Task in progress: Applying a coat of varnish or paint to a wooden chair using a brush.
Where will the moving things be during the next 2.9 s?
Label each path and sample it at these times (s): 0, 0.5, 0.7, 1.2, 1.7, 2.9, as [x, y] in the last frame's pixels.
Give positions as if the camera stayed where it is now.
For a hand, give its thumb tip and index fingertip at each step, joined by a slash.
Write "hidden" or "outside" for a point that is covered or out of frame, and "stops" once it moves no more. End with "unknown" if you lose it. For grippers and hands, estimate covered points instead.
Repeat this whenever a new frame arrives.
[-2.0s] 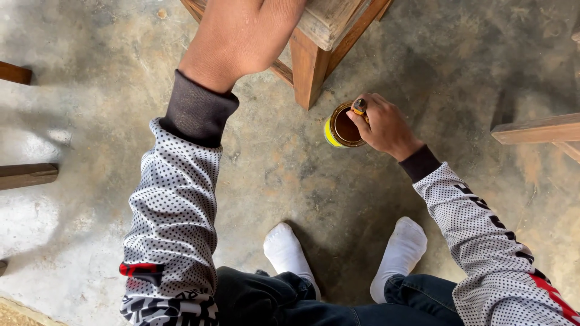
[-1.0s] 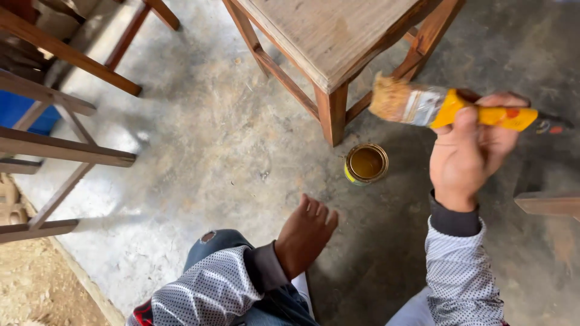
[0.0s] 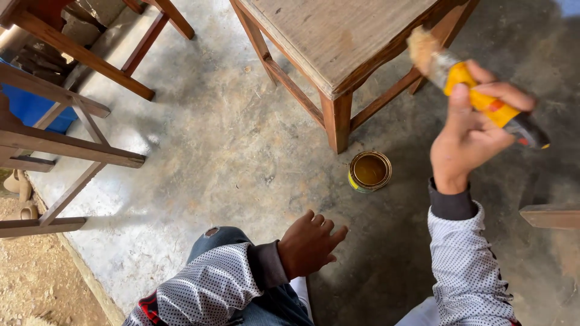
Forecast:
yellow-handled paintbrush: [467, 83] [488, 55] [387, 108] [389, 116] [420, 104] [514, 31]
left hand: [333, 262]/[343, 225] [333, 263]/[344, 227] [335, 262]/[345, 226] [332, 264]/[344, 226] [328, 269]/[341, 233] [326, 273]/[339, 235]
right hand: [445, 93]/[474, 90] [461, 66]/[490, 66] [389, 112]/[407, 112] [383, 129]/[405, 127] [408, 118]/[430, 124] [511, 36]/[536, 38]

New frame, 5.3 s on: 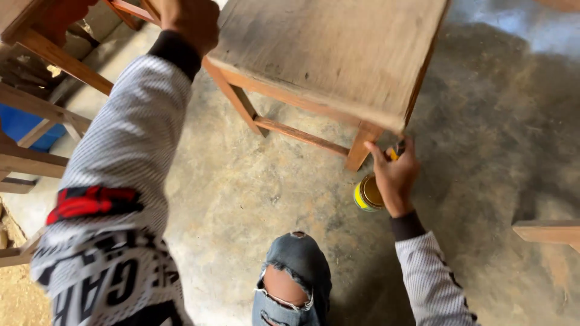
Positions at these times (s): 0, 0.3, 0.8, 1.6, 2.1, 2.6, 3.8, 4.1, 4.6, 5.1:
yellow-handled paintbrush: [393, 153] [435, 112] [463, 192] [396, 182] [403, 186] [444, 139] [444, 89] [316, 129] [384, 108] [359, 107]
wooden chair with pale seat: [322, 50] [302, 52] [285, 26] stops
left hand: [207, 30]/[193, 27] [211, 69]/[199, 71] [192, 168]/[192, 165] [270, 244]/[259, 226] [268, 247]/[256, 229] [239, 160]/[234, 150] [252, 257]/[245, 240] [249, 256]/[241, 239] stops
right hand: [369, 140]/[393, 133] [413, 103]/[436, 94] [498, 181]/[478, 185] [388, 178]/[398, 178] [402, 181]/[411, 183] [469, 144]/[460, 134] [420, 96]/[432, 98] [315, 135]/[322, 132] [380, 112]/[394, 110] [365, 109]/[380, 104]

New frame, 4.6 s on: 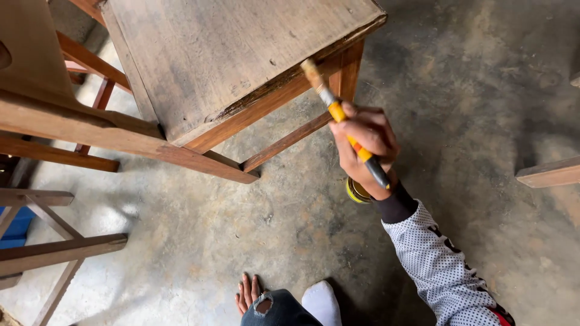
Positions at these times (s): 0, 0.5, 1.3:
yellow-handled paintbrush: [342, 116] [316, 123] [394, 42]
right hand: [340, 120]/[351, 116] [323, 123]/[334, 116] [390, 57]/[402, 49]

